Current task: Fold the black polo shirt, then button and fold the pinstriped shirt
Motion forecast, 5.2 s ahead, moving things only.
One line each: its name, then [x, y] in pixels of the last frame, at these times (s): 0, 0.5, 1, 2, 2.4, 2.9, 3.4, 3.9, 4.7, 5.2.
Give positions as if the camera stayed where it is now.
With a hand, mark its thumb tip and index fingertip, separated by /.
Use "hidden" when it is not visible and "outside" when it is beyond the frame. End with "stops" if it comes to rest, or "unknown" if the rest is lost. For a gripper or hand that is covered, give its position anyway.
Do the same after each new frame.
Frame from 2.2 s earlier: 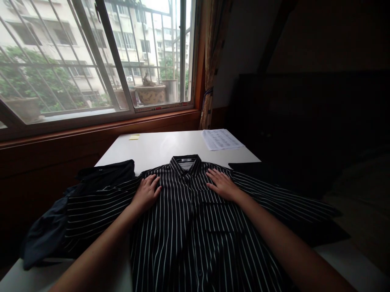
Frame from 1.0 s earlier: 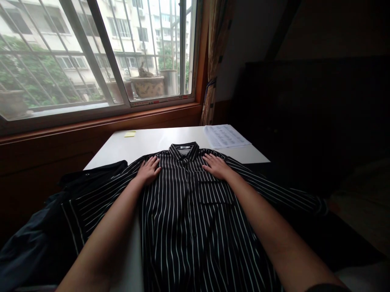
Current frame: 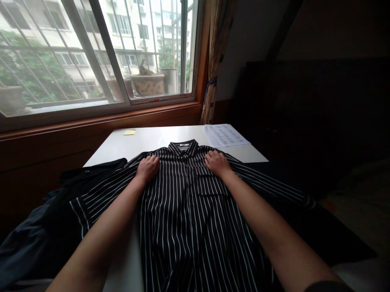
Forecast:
black pinstriped shirt: [190, 214] [190, 213] [186, 202] [186, 195] [185, 197] [186, 199] [186, 201] [186, 198] [186, 196] [185, 200]
left hand: [158, 164]/[159, 162] [156, 188]/[156, 179] [157, 172]/[155, 163] [153, 207]/[157, 197] outside/[132, 281] outside outside [161, 257]/[168, 259] [182, 266]/[182, 266] [184, 265]/[184, 264]
right hand: [205, 160]/[204, 158] [209, 182]/[207, 175] [205, 172]/[203, 164] [221, 194]/[215, 193] outside/[245, 267] [259, 281]/[250, 282] [223, 282]/[217, 278] [188, 289]/[193, 276] [202, 253]/[196, 240] [198, 253]/[199, 243]

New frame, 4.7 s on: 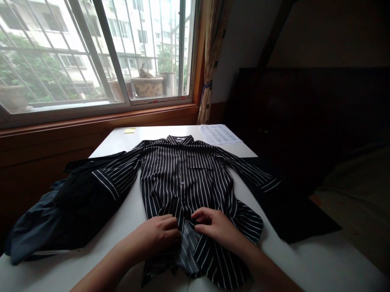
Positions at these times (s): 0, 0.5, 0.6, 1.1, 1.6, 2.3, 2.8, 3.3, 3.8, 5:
left hand: [179, 239]/[180, 239] [181, 236]/[181, 237] [180, 237]/[185, 235] [183, 238]/[187, 237] [183, 239]/[187, 236] [183, 238]/[185, 239] [183, 238]/[185, 238] [184, 238]/[185, 239] [184, 243]/[183, 243] [180, 234]/[183, 232]
right hand: [196, 229]/[192, 219] [193, 226]/[194, 220] [192, 227]/[193, 220] [191, 229]/[191, 219] [191, 228]/[191, 221] [188, 231]/[190, 225] [189, 228]/[190, 224] [190, 225]/[189, 222] [188, 235]/[188, 227] [188, 229]/[186, 227]

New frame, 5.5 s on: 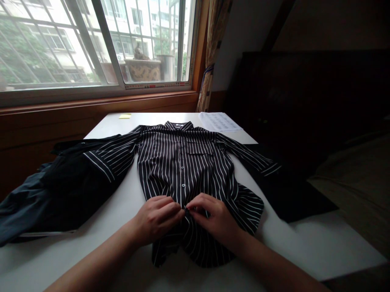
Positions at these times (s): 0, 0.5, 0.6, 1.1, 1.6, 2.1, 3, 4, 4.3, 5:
left hand: [179, 217]/[184, 214] [179, 216]/[184, 214] [179, 216]/[184, 213] [182, 218]/[183, 218] [183, 219]/[184, 219] [182, 218]/[182, 218] [181, 218]/[180, 219] [170, 200]/[174, 199] [162, 188]/[165, 188] [170, 197]/[175, 190]
right hand: [191, 212]/[186, 210] [191, 212]/[186, 210] [191, 212]/[187, 209] [189, 210]/[189, 213] [187, 213]/[190, 214] [189, 213]/[191, 214] [189, 211]/[191, 214] [194, 222]/[196, 218] [212, 242]/[205, 217] [262, 200]/[253, 196]

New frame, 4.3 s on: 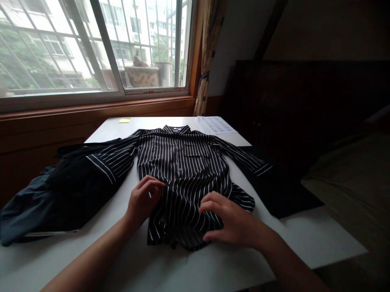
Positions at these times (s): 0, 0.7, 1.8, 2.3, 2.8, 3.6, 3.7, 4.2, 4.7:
black pinstriped shirt: [180, 174] [183, 178] [187, 179] [185, 180] stops
left hand: [161, 188]/[164, 187] [168, 195]/[173, 189] [113, 244]/[115, 237] [128, 259]/[137, 239] unknown
right hand: [208, 236]/[201, 213] [252, 197]/[244, 193] [284, 191]/[277, 189] [291, 209]/[286, 208] [280, 203]/[272, 193] [268, 212]/[244, 199] [269, 219]/[238, 203] [232, 264]/[225, 256] [225, 243]/[229, 249]

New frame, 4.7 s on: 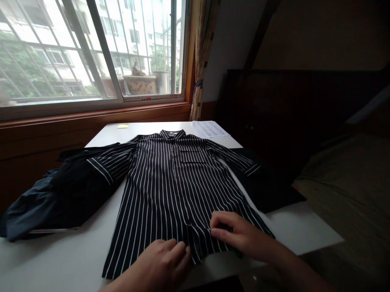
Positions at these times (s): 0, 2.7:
black pinstriped shirt: [177, 181] [181, 194]
left hand: [186, 265]/[189, 257] [100, 232]/[106, 232]
right hand: [211, 231]/[215, 237] [252, 190]/[250, 191]

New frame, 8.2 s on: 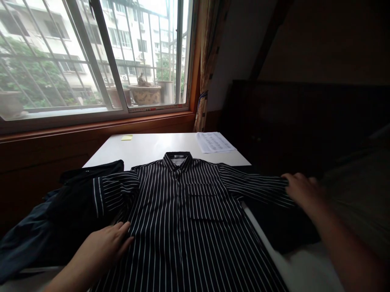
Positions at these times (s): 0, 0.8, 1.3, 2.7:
black pinstriped shirt: hidden [180, 226] [179, 235] [179, 228]
left hand: [130, 235]/[131, 230] [151, 182]/[150, 175] [152, 191]/[149, 182] [165, 172]/[166, 166]

